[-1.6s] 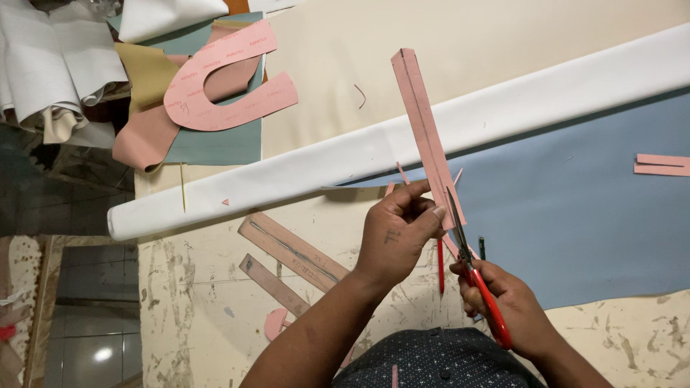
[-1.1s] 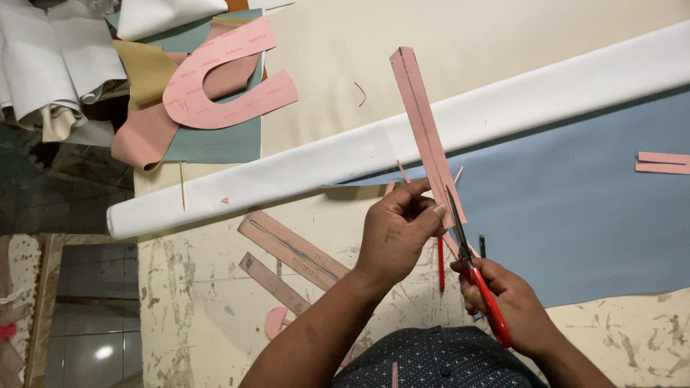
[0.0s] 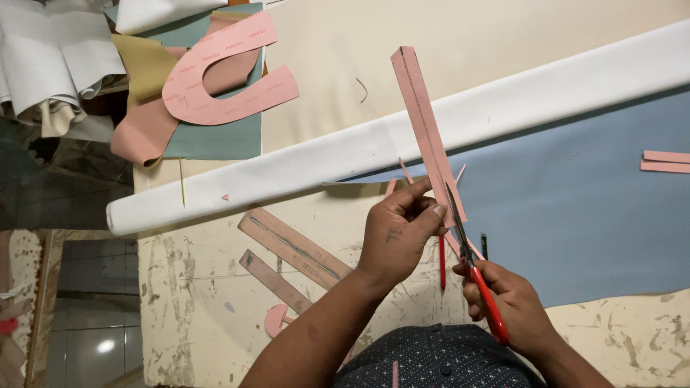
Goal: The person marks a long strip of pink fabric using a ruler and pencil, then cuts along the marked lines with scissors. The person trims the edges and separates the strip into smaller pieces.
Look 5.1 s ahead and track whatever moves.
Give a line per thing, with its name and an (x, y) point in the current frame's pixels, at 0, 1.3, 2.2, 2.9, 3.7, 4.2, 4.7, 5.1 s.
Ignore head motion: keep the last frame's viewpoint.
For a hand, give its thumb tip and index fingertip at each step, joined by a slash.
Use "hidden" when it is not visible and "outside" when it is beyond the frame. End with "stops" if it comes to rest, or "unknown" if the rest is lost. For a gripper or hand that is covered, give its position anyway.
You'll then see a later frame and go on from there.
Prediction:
long pink strip with a marked center line: (427, 138) (425, 154) (421, 160) (418, 162) (427, 175) (426, 176) (422, 177) (426, 184)
left hand: (440, 208)/(443, 181) (436, 202)/(434, 178) (434, 205)/(428, 180) (423, 192)/(420, 163) (431, 204)/(423, 179) (431, 204)/(424, 180) (422, 191)/(416, 159) (423, 194)/(418, 163)
right hand: (467, 284)/(456, 272) (447, 286)/(450, 273) (450, 282)/(452, 283) stops

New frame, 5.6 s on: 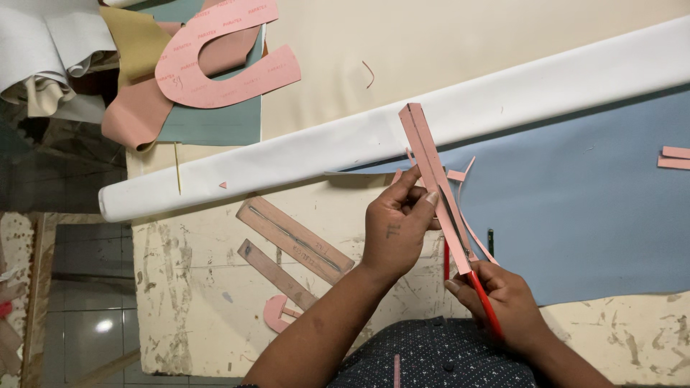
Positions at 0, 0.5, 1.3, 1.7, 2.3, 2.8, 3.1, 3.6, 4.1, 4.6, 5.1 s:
long pink strip with a marked center line: (438, 183) (448, 170) (488, 137) (510, 137) (533, 162) (518, 165) (516, 164) (515, 155) (443, 136) (433, 139) (435, 135)
left hand: (435, 196)/(432, 164) (457, 228)/(449, 213) (441, 219)/(442, 212) (441, 227)/(440, 221) (443, 227)/(433, 222) (436, 227)/(429, 219) (437, 226)/(431, 217) (439, 225)/(439, 220) (444, 226)/(443, 223) stops
right hand: (450, 283)/(454, 284) (454, 273)/(455, 271) (479, 292)/(467, 273) (471, 283)/(469, 270) (465, 284)/(463, 269) (464, 279)/(462, 266) (470, 277)/(473, 271) (466, 276)/(466, 269) (467, 273)/(451, 266) (468, 264)/(447, 269) (465, 272)/(449, 264)

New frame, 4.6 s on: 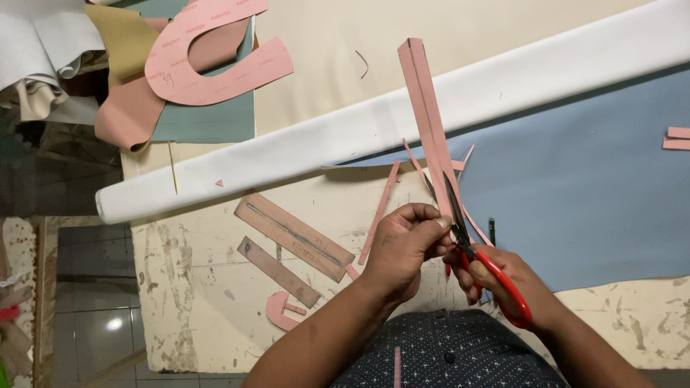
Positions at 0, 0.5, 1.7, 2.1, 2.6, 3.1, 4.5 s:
long pink strip with a marked center line: (430, 129) (432, 125) (424, 130) (424, 131) (423, 136) (420, 139) (426, 151)
left hand: (444, 221)/(444, 219) (446, 218)/(446, 217) (442, 206)/(446, 204) (441, 206)/(446, 204) (439, 204)/(442, 203) (441, 208)/(443, 205) (436, 199)/(436, 196)
right hand: (469, 256)/(448, 261) (466, 265)/(450, 256) (466, 268)/(452, 258) (466, 267)/(453, 259) (463, 269)/(452, 261) stops

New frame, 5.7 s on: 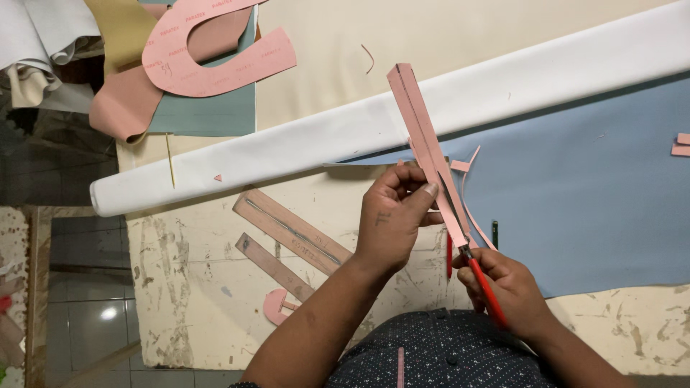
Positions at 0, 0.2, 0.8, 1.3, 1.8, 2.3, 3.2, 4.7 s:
long pink strip with a marked center line: (429, 153) (436, 163) (436, 166) (435, 168) (367, 129) (451, 188) (401, 139) (440, 186)
red-handled scissors: (467, 252) (472, 251) (472, 252) (471, 253) (470, 260) (520, 220) (464, 265) (472, 253)
left hand: (433, 186)/(433, 182) (442, 195)/(440, 192) (442, 199)/(440, 193) (441, 199)/(439, 194) (377, 155)/(379, 152) (449, 217)/(452, 212) (402, 171)/(405, 162) (434, 193)/(439, 192)
right hand: (463, 270)/(456, 267) (464, 270)/(452, 262) (464, 268)/(454, 263) (463, 268)/(452, 263) (460, 296)/(467, 269) (478, 250)/(484, 227) (462, 287)/(456, 280) (458, 265)/(450, 261)

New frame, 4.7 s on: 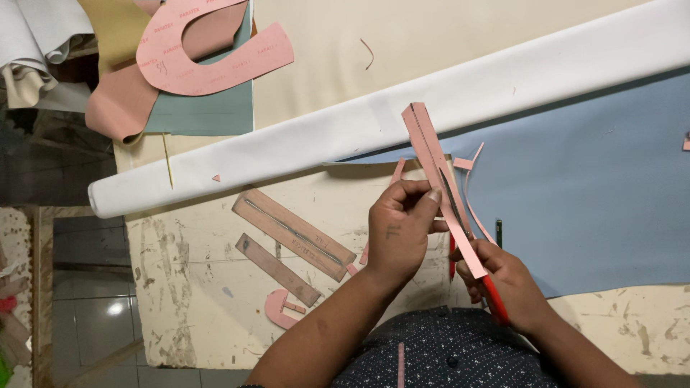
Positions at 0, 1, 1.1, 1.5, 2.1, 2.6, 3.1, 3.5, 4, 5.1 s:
long pink strip with a marked center line: (442, 185) (440, 188) (440, 188) (366, 152) (456, 210) (459, 209) (411, 163) (428, 181) (436, 189) (432, 192)
red-handled scissors: (474, 252) (474, 254) (473, 254) (491, 244) (519, 216) (514, 217) (472, 263) (465, 250) (457, 246) (461, 242)
left hand: (435, 192)/(440, 191) (435, 193)/(440, 194) (434, 193)/(439, 193) (363, 159)/(365, 157) (449, 209)/(453, 205) (452, 212)/(458, 204) (406, 175)/(409, 160) (427, 190)/(427, 178) (430, 196)/(434, 191) (427, 198)/(426, 195)
right hand: (461, 264)/(452, 260) (463, 264)/(457, 270) (462, 262)/(456, 267) (478, 262)/(478, 259) (480, 251)/(484, 225) (481, 253)/(485, 224) (470, 284)/(463, 276) (462, 268)/(457, 273) (460, 257)/(444, 269) (458, 274)/(445, 263)

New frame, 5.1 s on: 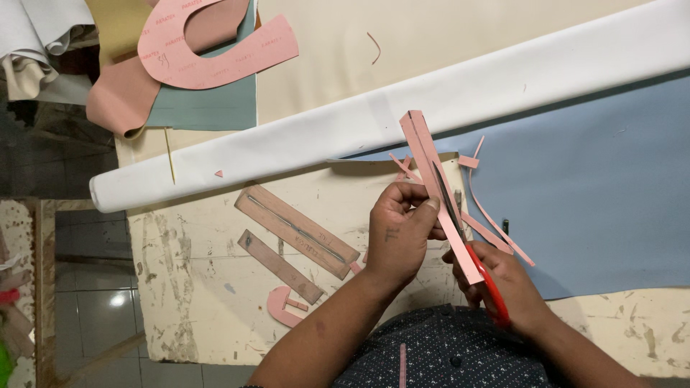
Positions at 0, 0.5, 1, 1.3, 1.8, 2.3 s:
long pink strip with a marked center line: (439, 193) (437, 193) (450, 187) (475, 170) (483, 193) (482, 195)
left hand: (434, 200)/(432, 197) (435, 199)/(434, 196) (448, 220)/(441, 197) (428, 218)/(444, 198) (421, 210)/(444, 197) (424, 207)/(444, 198)
right hand: (463, 276)/(449, 264) (463, 265)/(452, 265) (477, 246)/(451, 262) (493, 240)/(455, 263) (488, 248)/(462, 269) (481, 253)/(465, 269)

